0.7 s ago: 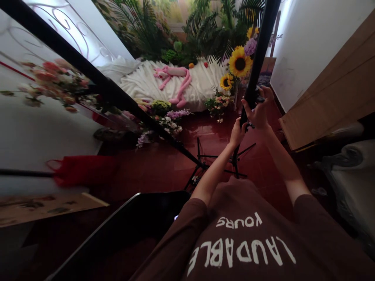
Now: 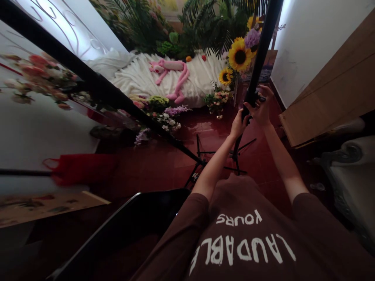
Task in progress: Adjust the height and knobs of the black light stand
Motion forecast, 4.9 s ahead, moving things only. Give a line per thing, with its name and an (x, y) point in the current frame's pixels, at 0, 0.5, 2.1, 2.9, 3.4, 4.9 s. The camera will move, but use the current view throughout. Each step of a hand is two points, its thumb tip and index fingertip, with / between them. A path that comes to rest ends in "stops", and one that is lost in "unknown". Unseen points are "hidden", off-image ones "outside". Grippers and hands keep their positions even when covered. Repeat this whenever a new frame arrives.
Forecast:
black light stand: (249, 101) (250, 105) (248, 114) stops
black light stand: (136, 112) (136, 112) (135, 119) (126, 124) (108, 129) (122, 135)
left hand: (249, 116)/(246, 110) (249, 117)/(247, 111) (164, 134)/(170, 134) (168, 136)/(171, 134) (169, 136)/(171, 134) (171, 134)/(170, 133)
right hand: (245, 104)/(253, 86) (255, 123)/(261, 110) (190, 139)/(189, 146) (176, 135)/(177, 130) (103, 109)/(69, 78) (177, 137)/(180, 140)

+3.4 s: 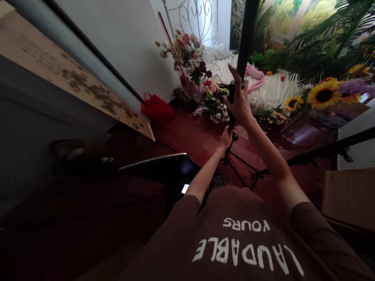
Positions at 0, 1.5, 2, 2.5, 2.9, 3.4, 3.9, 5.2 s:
black light stand: (311, 156) (311, 156) (311, 156) (311, 156) (311, 156) (322, 146) (323, 146) (335, 144)
black light stand: (233, 113) (232, 119) (231, 119) (232, 123) (246, 113) stops
left hand: (233, 129)/(232, 128) (235, 129)/(232, 127) (234, 129)/(232, 127) (230, 140)/(228, 137) (260, 158)/(260, 155) (315, 157)/(314, 152) (313, 157)/(312, 154) (356, 139)/(355, 131)
right hand: (224, 94)/(227, 70) (238, 134)/(237, 137) (236, 137)/(239, 136) (246, 152)/(247, 150) (294, 168)/(294, 168) (316, 166)/(315, 164) (312, 164)/(320, 165) (313, 175)/(318, 165)

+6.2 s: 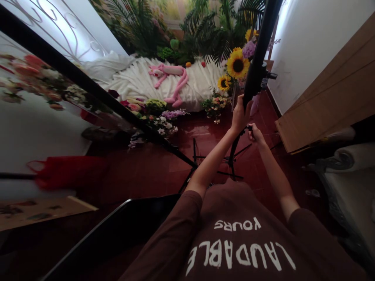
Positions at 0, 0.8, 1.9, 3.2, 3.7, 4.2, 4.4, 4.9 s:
black light stand: (246, 105) (240, 118) stops
black light stand: (139, 123) (139, 123) (139, 127) (134, 127) (130, 122) (132, 122) (135, 123) (139, 124)
left hand: (250, 102)/(248, 96) (217, 144)/(218, 144) (167, 139)/(167, 138) (156, 135)/(154, 133) (139, 123)/(139, 118) (140, 123)/(139, 117) (142, 123)/(138, 119) (185, 137)/(165, 134)
right hand: (249, 121)/(249, 131) (249, 133)/(240, 134) unknown

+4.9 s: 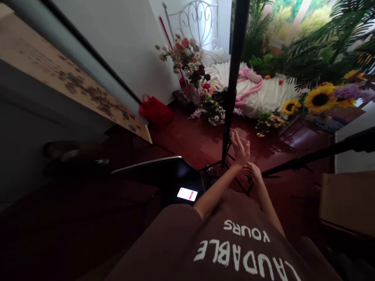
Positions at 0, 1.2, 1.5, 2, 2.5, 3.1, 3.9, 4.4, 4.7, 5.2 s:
black light stand: (308, 159) (343, 152) (342, 152) (346, 157) (326, 151) (322, 153) (319, 152) (306, 160) stops
left hand: (249, 142)/(237, 130) (305, 163)/(304, 158) (306, 163)/(304, 158) (306, 163)/(304, 157) (304, 163)/(304, 156) stops
right hand: (247, 162)/(246, 163) (310, 172)/(310, 169) (321, 168)/(318, 170) (357, 134)/outside unknown

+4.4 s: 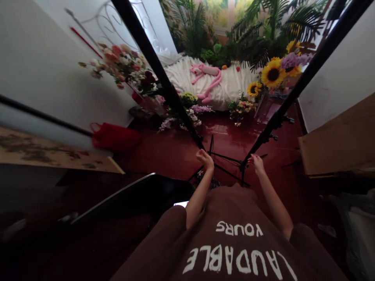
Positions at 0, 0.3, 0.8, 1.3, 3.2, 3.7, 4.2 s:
black light stand: (183, 115) (183, 115) (180, 113) (179, 112) (174, 113) (179, 115) (176, 116)
right hand: (250, 153)/(253, 156) (237, 159)/(238, 160) (218, 152)/(218, 152) (200, 135)/(202, 141) (159, 95)/(162, 72) (170, 116)/(174, 98) (178, 124)/(180, 107)

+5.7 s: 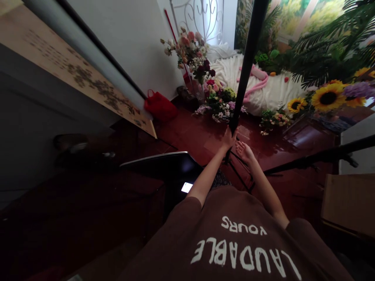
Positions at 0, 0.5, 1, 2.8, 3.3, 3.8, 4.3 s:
black light stand: (311, 160) (311, 160) (326, 154) (334, 153) (327, 152) stops
black light stand: (236, 117) (244, 121) stops
left hand: (238, 128)/(234, 123) (253, 154)/(247, 148) (309, 165)/(309, 154) stops
right hand: (240, 144)/(240, 143) (276, 173)/(276, 171) (317, 168)/(312, 169) (351, 137)/(360, 130) (325, 173)/(329, 165) (316, 173)/(318, 166) (322, 165)/(314, 174)

